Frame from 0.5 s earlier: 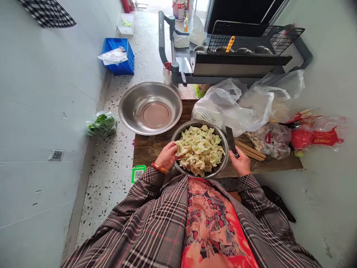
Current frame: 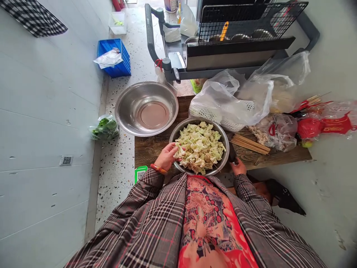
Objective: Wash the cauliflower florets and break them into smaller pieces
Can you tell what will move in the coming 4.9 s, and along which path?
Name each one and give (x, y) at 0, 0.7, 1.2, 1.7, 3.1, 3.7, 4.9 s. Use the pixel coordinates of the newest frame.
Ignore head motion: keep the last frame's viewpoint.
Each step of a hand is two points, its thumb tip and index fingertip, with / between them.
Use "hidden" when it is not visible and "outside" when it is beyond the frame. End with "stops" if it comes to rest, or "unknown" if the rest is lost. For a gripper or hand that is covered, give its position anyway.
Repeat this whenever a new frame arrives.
cleaver with dark handle: (231, 142) (232, 151) stops
large cauliflower floret: hidden hidden hidden (205, 151) (206, 150) (203, 155) (199, 161)
small cauliflower floret: (179, 151) (182, 154) (178, 157) (181, 157) (184, 157) (185, 154) (185, 151)
left hand: (180, 148)/(179, 145) (184, 151)/(181, 150) (179, 151)/(182, 149) (181, 155)/(184, 151) (184, 153)/(184, 156) (193, 154)/(188, 152) (186, 152)/(182, 155)

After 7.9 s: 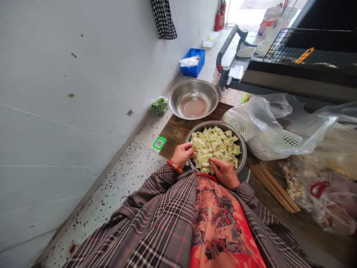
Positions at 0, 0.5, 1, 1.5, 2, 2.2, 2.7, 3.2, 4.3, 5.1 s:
large cauliflower floret: (205, 157) (205, 158) (205, 158) (205, 158) (206, 157) (206, 155) (208, 153) (209, 153) (209, 147) (211, 148)
small cauliflower floret: (198, 144) (198, 145) (198, 145) (198, 145) (200, 144) (202, 141) (204, 140) (205, 140) (211, 141) (213, 143)
left hand: (200, 148)/(198, 147) (200, 149)/(197, 151) (199, 150)/(196, 152) (200, 151)/(196, 153) (202, 149)/(197, 152) (203, 144)/(199, 146) (206, 142)/(198, 150) (207, 143)/(198, 150) (211, 141)/(210, 146) (212, 142)/(207, 148)
right hand: (211, 163)/(207, 161) (210, 163)/(206, 163) (211, 162)/(207, 161) (211, 162)/(207, 161) (212, 160)/(207, 160) (212, 159)/(207, 159) (214, 158)/(210, 157) (214, 157)/(210, 159) (212, 153)/(208, 153) (212, 155)/(208, 156)

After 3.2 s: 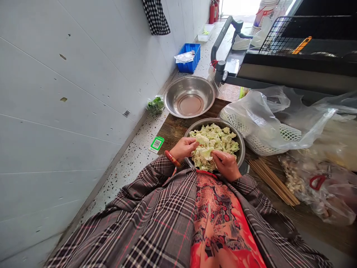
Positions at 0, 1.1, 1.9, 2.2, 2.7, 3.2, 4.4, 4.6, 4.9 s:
large cauliflower floret: (206, 152) (207, 146) (208, 146) (211, 145) (217, 146) (238, 151) (215, 148) (213, 149) (210, 150)
small cauliflower floret: (202, 139) (208, 140) (210, 141) (213, 140) (219, 142) hidden hidden hidden hidden
small cauliflower floret: hidden hidden hidden hidden hidden (207, 129) (199, 138) (194, 139) (192, 142)
left hand: (204, 143)/(195, 149) (208, 140)/(207, 144) (209, 140)/(205, 146) (212, 141)/(207, 147) (216, 141)/(214, 144) (207, 128)/(208, 128) (202, 143)/(199, 142) (200, 145)/(195, 133) (198, 143)/(193, 138)
right hand: (212, 155)/(208, 157) (209, 151)/(206, 152) (210, 154)/(206, 155) (212, 153)/(208, 156) (218, 152)/(214, 157) (236, 157)/(233, 159) (218, 155)/(215, 159) (215, 156)/(211, 160) (214, 157)/(210, 161)

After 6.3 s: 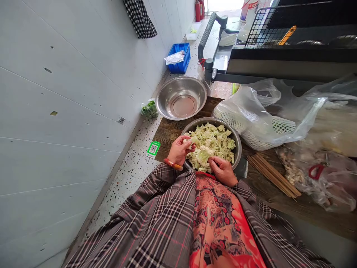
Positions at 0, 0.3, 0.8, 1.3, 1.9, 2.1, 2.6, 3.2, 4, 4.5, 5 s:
small cauliflower floret: (190, 141) (189, 143) (190, 143) (192, 144) (194, 148) (194, 148) (192, 147) stops
left hand: (194, 140)/(190, 139) (193, 141)/(188, 141) (196, 142)/(190, 143) (196, 144)/(191, 144) (200, 149)/(197, 149) (200, 148)/(196, 148) (198, 147)/(194, 147) (197, 145)/(193, 145) stops

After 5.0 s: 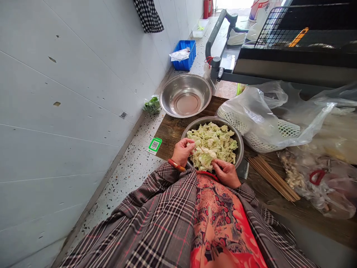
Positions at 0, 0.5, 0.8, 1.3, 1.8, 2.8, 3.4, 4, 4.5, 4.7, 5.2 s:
large cauliflower floret: (208, 156) (207, 157) (207, 157) (206, 156) (206, 155) (203, 150) (203, 149) (220, 145) (216, 145) (213, 146) (206, 151)
small cauliflower floret: (194, 144) (194, 144) (195, 144) (195, 145) (201, 149) (200, 145) (199, 145) hidden hidden hidden hidden
small cauliflower floret: hidden hidden hidden hidden hidden hidden hidden (196, 142) (197, 142) (191, 136) (192, 137)
left hand: (198, 143)/(194, 144) (199, 145)/(195, 146) (199, 146)/(196, 147) (200, 146)/(196, 146) (202, 149)/(199, 149) (202, 145)/(198, 146) (200, 140)/(199, 142) (196, 148)/(199, 146) (197, 147)/(196, 143) (195, 139)/(194, 134) (197, 136)/(196, 136)
right hand: (212, 163)/(210, 168) (212, 163)/(210, 169) (211, 164)/(210, 170) (211, 163)/(210, 169) (210, 162)/(210, 169) (207, 159)/(203, 158) (209, 156)/(205, 156) (225, 154)/(221, 154) (221, 155)/(217, 155) (219, 155)/(215, 155) (213, 159)/(209, 160)

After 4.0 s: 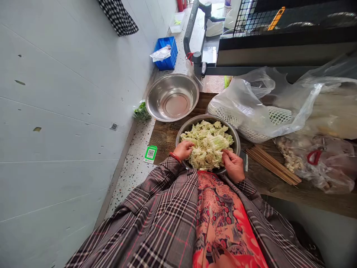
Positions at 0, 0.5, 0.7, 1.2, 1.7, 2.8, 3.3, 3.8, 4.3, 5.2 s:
large cauliflower floret: (216, 144) (213, 144) (209, 146) (204, 152) (204, 151) (202, 155) stops
small cauliflower floret: (192, 144) (192, 144) (186, 140) (186, 142) (191, 142) (191, 142) (191, 141) (189, 141) (190, 142) (192, 145)
left hand: (193, 150)/(195, 148) (194, 150)/(192, 145) (190, 143)/(188, 137) (191, 140)/(190, 140) (193, 144)/(192, 141) (193, 142)/(189, 142) (195, 145)/(190, 142) (193, 144)/(190, 143) (194, 146)/(191, 145) (194, 147)/(192, 147)
right hand: (223, 153)/(219, 152) (219, 154)/(215, 154) (217, 155)/(213, 155) (211, 160)/(208, 160) (212, 160)/(209, 161) (210, 160)/(207, 162) stops

